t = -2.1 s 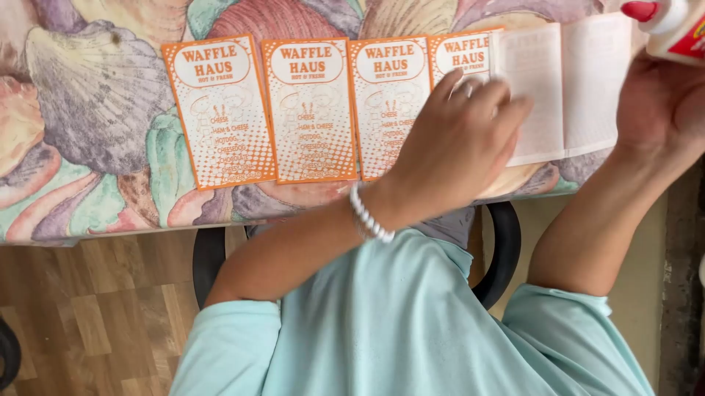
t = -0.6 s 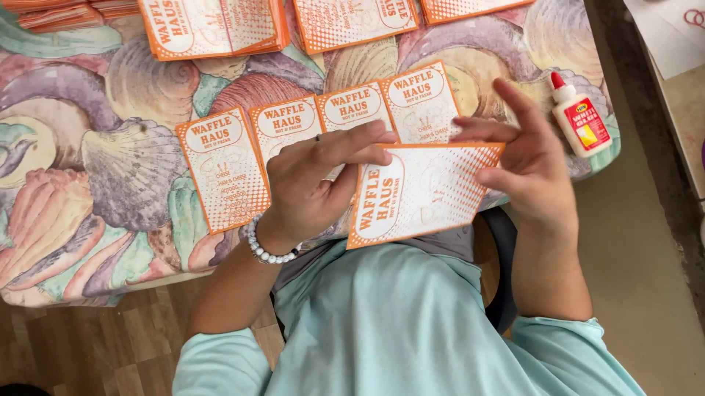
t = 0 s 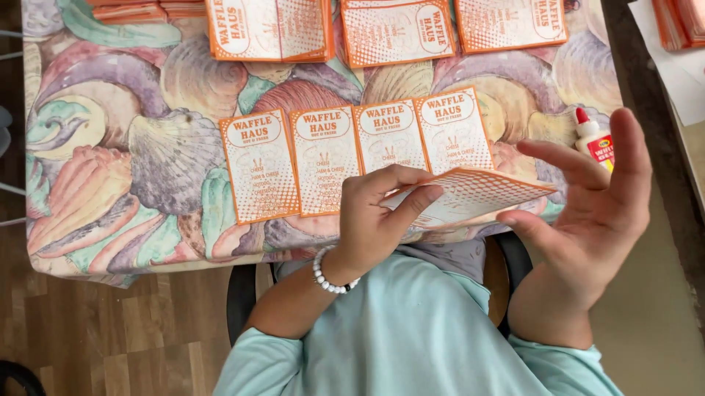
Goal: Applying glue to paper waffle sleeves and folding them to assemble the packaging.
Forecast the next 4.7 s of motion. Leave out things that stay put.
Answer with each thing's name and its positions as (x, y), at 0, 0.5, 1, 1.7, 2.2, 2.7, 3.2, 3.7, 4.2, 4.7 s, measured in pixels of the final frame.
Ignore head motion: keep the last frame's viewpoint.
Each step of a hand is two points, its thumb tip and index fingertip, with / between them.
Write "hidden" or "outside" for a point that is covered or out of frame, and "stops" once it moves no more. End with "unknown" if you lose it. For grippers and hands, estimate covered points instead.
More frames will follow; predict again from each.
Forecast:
orange and white paper waffle sleeve: (468, 198) (464, 195) (454, 193) (430, 179) (455, 191) (470, 187) (462, 176) (459, 176) (429, 178) (416, 180)
left hand: (437, 189)/(430, 183) (433, 174)/(430, 167) (425, 172)/(423, 169) (375, 160)/(372, 155) (441, 170)/(439, 165) (403, 157)/(399, 156) (400, 164)/(392, 142) (387, 154)/(385, 154) (384, 155)/(385, 156) (355, 150)/(355, 151)
right hand: (508, 226)/(628, 124) (491, 183)/(577, 125) (480, 171)/(548, 112) (510, 180)/(522, 129) (455, 184)/(466, 127) (536, 155)/(585, 128) (534, 156)/(609, 116) (537, 148)/(621, 105) (444, 146)/(448, 154) (467, 152)/(511, 88)

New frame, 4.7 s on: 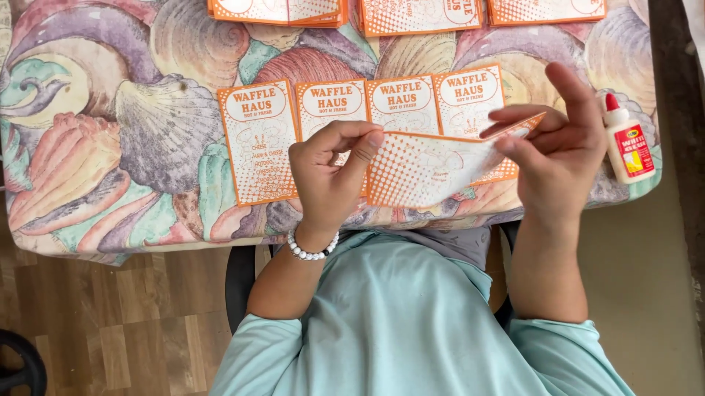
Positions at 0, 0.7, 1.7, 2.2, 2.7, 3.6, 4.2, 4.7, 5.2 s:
orange and white paper waffle sleeve: (438, 167) (488, 154) (435, 153) (427, 149) (418, 160) (501, 236) (592, 61) (576, 77) (585, 73)
left hand: (377, 132)/(375, 132) (396, 141)/(394, 138) (365, 131)/(367, 132) (339, 127)/(336, 120) (347, 136)/(350, 134) (420, 177)/(424, 179) (426, 181)/(428, 164) (470, 186)/(475, 172) (458, 180)/(478, 163)
right hand: (496, 138)/(554, 69) (538, 124)/(624, 73) (523, 108)/(513, 127) (489, 111)/(550, 54) (513, 124)/(578, 72) (577, 262)/(606, 229) (637, 61)/(672, 34) (574, 45)/(558, 25) (592, 177)/(653, 140)

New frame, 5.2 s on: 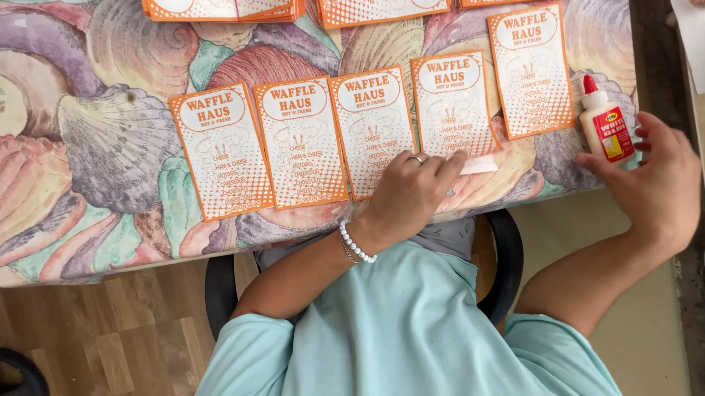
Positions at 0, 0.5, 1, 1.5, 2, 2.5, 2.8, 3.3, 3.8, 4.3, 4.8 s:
orange and white paper waffle sleeve: (455, 108) (477, 102) (460, 107) (494, 89) (452, 111) (496, 104) (526, 63) (487, 97) (484, 111) (485, 111) (466, 118)
white glue bottle with red cap: (607, 128) (640, 137) (605, 155) (673, 180) (596, 210) (554, 162) (608, 142) (591, 148) (609, 154) (482, 181) (443, 185)
left hand: (441, 173)/(461, 153) (428, 169)/(442, 131) (482, 179)/(474, 163) (485, 149)/(485, 150) (417, 178)/(404, 174) (470, 198)/(447, 198) (457, 155)/(431, 116) (443, 183)/(458, 129) (437, 209)/(450, 167) (413, 227)/(424, 186) (404, 235)/(420, 193)
right hand: (580, 158)/(643, 116) (632, 163)/(611, 143) (601, 152)/(560, 155) (684, 182)/(629, 164) (582, 168)/(537, 185) (576, 140)/(530, 126) (615, 133)/(588, 114) (614, 142)/(585, 137) (590, 153)/(600, 135) (490, 185)/(516, 174) (472, 183)/(500, 174)

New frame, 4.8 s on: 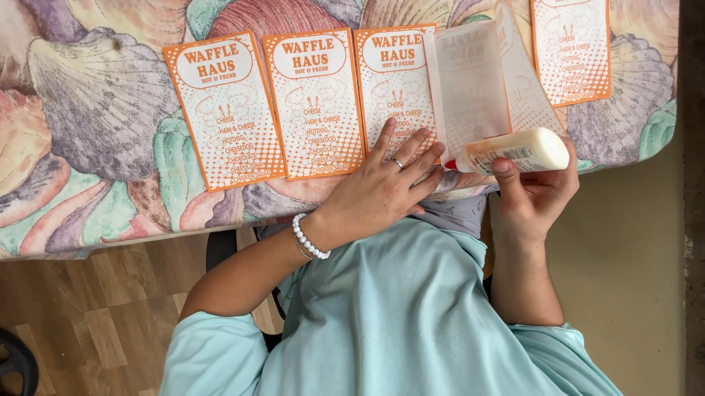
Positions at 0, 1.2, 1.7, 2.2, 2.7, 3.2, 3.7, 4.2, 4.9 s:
white glue bottle with red cap: (513, 154) (593, 138) (640, 130) (671, 129) (560, 135) (514, 122) (511, 104) (506, 86) (496, 43)
left hand: (418, 214)/(440, 169) (415, 210)/(438, 169) (416, 211)/(439, 168) (414, 210)/(437, 167) (415, 210)/(438, 167) (422, 193)/(438, 165) (415, 183)/(434, 163) (421, 188)/(430, 166) (415, 180)/(423, 168)
right hand: (499, 158)/(529, 149) (584, 138)/(626, 126) (633, 125)/(676, 118) (681, 121)/(687, 123) (552, 139)/(574, 132) (504, 122)/(528, 117) (498, 104)/(525, 98) (491, 85)/(518, 82) (480, 41)/(511, 32)

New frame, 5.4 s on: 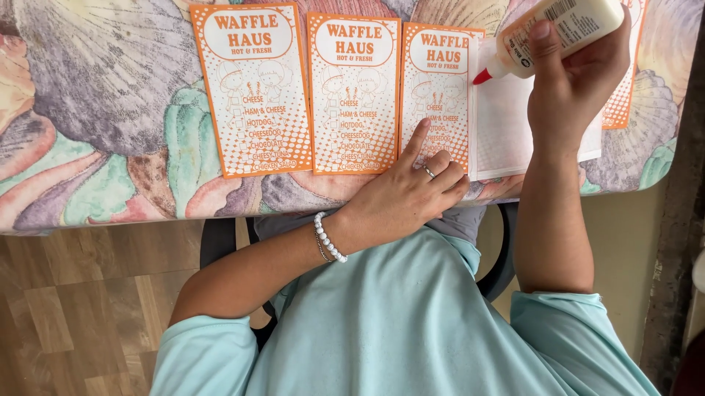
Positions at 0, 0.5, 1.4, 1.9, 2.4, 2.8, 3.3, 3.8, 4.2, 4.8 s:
orange and white paper waffle sleeve: (518, 110) (518, 110) (518, 110) (547, 109) (533, 126) (650, 210) (526, 186) (575, 181) (569, 167) (562, 176)
white glue bottle with red cap: (556, 30) (557, 9) (657, 23) outside (664, 157) (702, 167) stops
left hand: (446, 189)/(455, 180) (446, 190)/(457, 179) (473, 212)/(459, 185) (566, 74)/outside (567, 69)/(659, 30) outside (602, 175)/(663, 176) (591, 190)/(585, 187) (586, 198)/(592, 145) (590, 175)/(595, 165)
right hand: (542, 18)/outside outside (687, 15)/outside outside (670, 156)/(678, 172) outside (611, 182)/(610, 184) (695, 270)/outside (622, 179)/outside (635, 180)/outside

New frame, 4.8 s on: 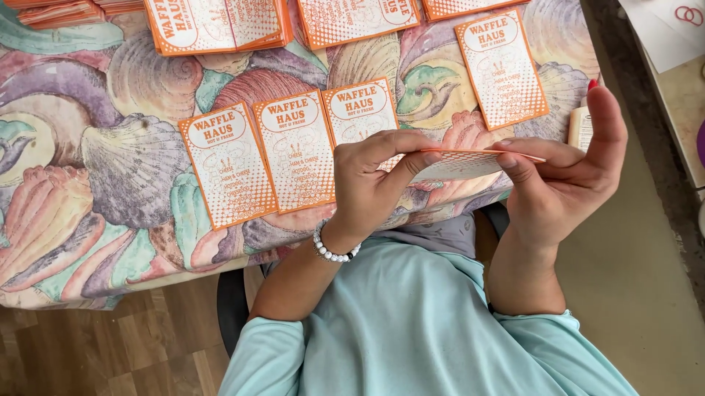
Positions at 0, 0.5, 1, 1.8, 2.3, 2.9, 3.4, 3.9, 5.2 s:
orange and white paper waffle sleeve: (468, 165) (467, 165) (472, 157) (435, 159) (430, 174) (429, 169) (403, 170) (405, 167) (373, 139)
left hand: (435, 154)/(432, 145) (452, 156)/(449, 148) (437, 157)/(439, 154) (397, 153)/(395, 149) (387, 154)/(388, 151) (394, 145)/(391, 148) (380, 143)/(376, 143) (370, 143)/(370, 145) (313, 129)/(308, 124)
right hand: (504, 150)/(598, 99) (497, 147)/(593, 89) (463, 179)/(501, 84) (481, 176)/(490, 100) (461, 139)/(466, 141) (490, 131)/(492, 126) (409, 138)/(475, 41) (435, 143)/(487, 53) (538, 82)/(543, 39)

